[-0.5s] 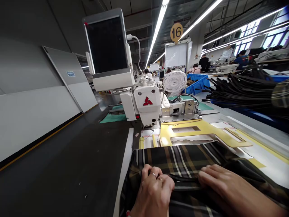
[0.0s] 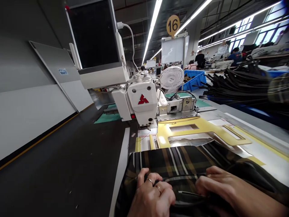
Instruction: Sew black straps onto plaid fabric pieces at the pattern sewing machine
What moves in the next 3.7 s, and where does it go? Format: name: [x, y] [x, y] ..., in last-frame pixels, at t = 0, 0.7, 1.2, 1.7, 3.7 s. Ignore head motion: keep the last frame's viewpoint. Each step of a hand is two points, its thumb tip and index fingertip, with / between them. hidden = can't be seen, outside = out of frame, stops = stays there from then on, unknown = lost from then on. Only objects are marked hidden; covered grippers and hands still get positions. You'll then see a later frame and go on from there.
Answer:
dark plaid fabric piece: [187, 184] [213, 201] [215, 190] [206, 173] [202, 162]
left hand: [163, 196]/[171, 205] [165, 185]/[160, 177] [150, 155]/[148, 159] [152, 147]/[149, 147] [149, 138]/[146, 143]
right hand: [216, 203]/[205, 203] [248, 165]/[248, 164] [253, 147]/[257, 156] [246, 126]/[239, 134] unknown

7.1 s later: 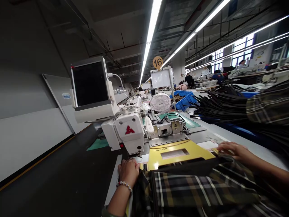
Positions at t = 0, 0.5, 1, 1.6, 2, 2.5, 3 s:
dark plaid fabric piece: [190, 188] [188, 189] [194, 191] [199, 188] [199, 190] [204, 196] [190, 207]
left hand: [137, 165]/[137, 168] [139, 164]/[137, 169] [141, 162]/[140, 167] [171, 196]/[167, 176] [167, 200]/[170, 185] [180, 211]/[184, 178] [160, 210]/[162, 185]
right hand: [218, 151]/[217, 152] [219, 151]/[216, 153] [216, 148]/[215, 152] [213, 150]/[212, 150] [216, 149]/[211, 148] [198, 168]/[191, 158] [192, 210]/[182, 184]

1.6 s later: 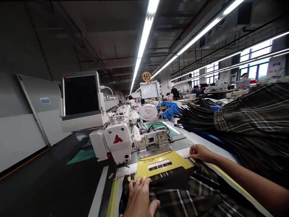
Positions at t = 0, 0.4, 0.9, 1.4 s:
dark plaid fabric piece: [181, 193] [180, 194] [183, 199] [171, 211]
left hand: [155, 204]/[152, 184] [152, 208]/[155, 192] outside/[167, 184] outside/[148, 193]
right hand: [192, 156]/[191, 156] [193, 155]/[190, 154] [179, 173]/[174, 165] [172, 212]/[165, 190]

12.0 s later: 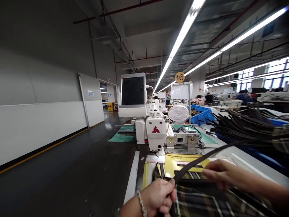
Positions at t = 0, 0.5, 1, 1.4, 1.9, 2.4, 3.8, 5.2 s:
dark plaid fabric piece: [196, 196] [196, 196] [196, 196] [196, 196] [196, 196] [196, 196] [185, 191] [184, 185]
black strap: [214, 151] [209, 149] [210, 149] [209, 149] [209, 148] [209, 149] [190, 143] [184, 143]
left hand: [177, 178]/[174, 200] [179, 186]/[181, 182] [180, 183]/[185, 195] [180, 187]/[183, 198] [185, 183]/[186, 199] [189, 185]/[186, 203] [158, 185]/[166, 183] [159, 189]/[166, 186]
right hand: [201, 169]/[209, 177] [183, 169]/[185, 175] [180, 181]/[184, 192] [180, 181]/[188, 196] [182, 184]/[186, 195] [184, 179]/[194, 195] [162, 163]/[168, 165] [160, 162]/[160, 162]

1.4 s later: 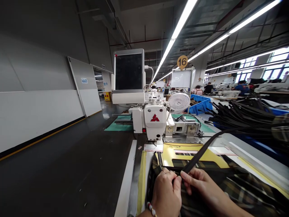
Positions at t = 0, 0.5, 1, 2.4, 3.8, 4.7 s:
dark plaid fabric piece: [219, 184] [219, 184] [219, 184] [185, 182] [182, 175] [183, 174]
black strap: [214, 138] [214, 137] [214, 138] [190, 132] [183, 132] [184, 132]
left hand: [178, 177]/[181, 187] [184, 173]/[185, 188] [190, 177]/[184, 192] [155, 174]/[164, 172] [156, 177]/[163, 174] [157, 174]/[165, 160]
right hand: [180, 172]/[186, 185] [181, 175]/[185, 185] [184, 169]/[193, 184] [160, 152]/[165, 153] [158, 151]/[157, 151] [158, 153]/[157, 152]

